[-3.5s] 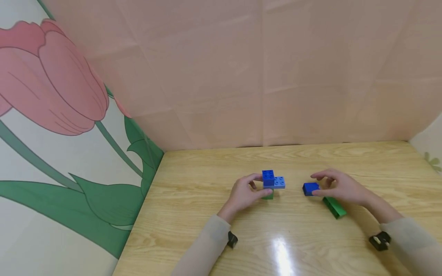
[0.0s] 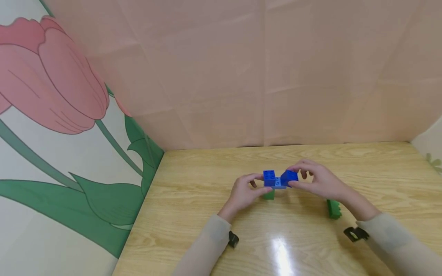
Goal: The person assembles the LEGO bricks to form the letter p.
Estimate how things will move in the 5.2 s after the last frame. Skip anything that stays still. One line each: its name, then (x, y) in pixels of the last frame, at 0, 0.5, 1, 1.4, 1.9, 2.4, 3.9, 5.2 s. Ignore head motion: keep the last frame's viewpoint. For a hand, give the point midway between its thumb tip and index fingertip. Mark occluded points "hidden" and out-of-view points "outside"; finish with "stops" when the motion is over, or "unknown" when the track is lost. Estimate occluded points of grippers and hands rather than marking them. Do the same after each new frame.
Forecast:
right hand: (298, 178) (295, 178) (292, 177) (292, 178) (292, 179) (295, 177) (345, 193) (341, 204)

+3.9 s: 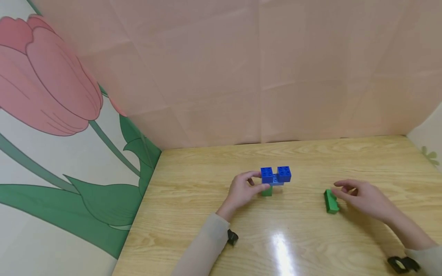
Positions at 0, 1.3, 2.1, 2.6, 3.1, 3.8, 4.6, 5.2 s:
long green LEGO brick: (331, 201) (329, 200) (320, 192) (320, 191) (320, 192) (320, 193) (319, 184) (316, 173)
right hand: (342, 188) (338, 199) (326, 193) (328, 191) (336, 194) (333, 196) (334, 187) (331, 177)

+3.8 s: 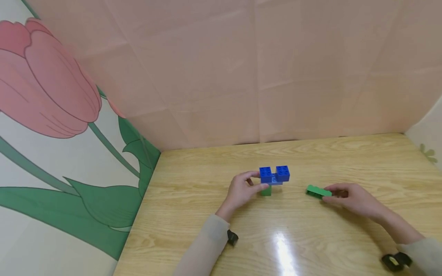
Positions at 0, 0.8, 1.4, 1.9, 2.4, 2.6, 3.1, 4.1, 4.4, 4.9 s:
long green LEGO brick: (319, 192) (318, 183) (315, 172) (305, 165) (295, 164) (291, 163) (280, 166) (272, 168) stops
right hand: (332, 194) (333, 185) (329, 175) (320, 170) (310, 168) (306, 168) (294, 170) (286, 175) (286, 171) (280, 168)

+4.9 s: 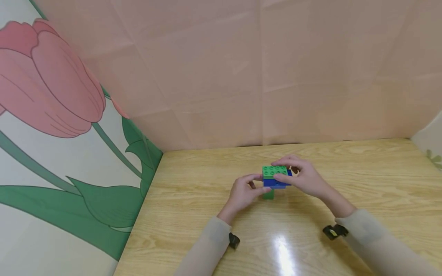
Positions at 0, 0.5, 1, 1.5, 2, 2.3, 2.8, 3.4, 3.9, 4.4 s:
long green LEGO brick: (275, 172) (274, 172) (274, 172) (275, 172) (275, 172) (274, 172) (275, 171) (280, 163) (277, 161) (276, 162)
right hand: (283, 172) (281, 173) (282, 172) (299, 177) (298, 179) (298, 179) (298, 179) (301, 173) (298, 171) (297, 171)

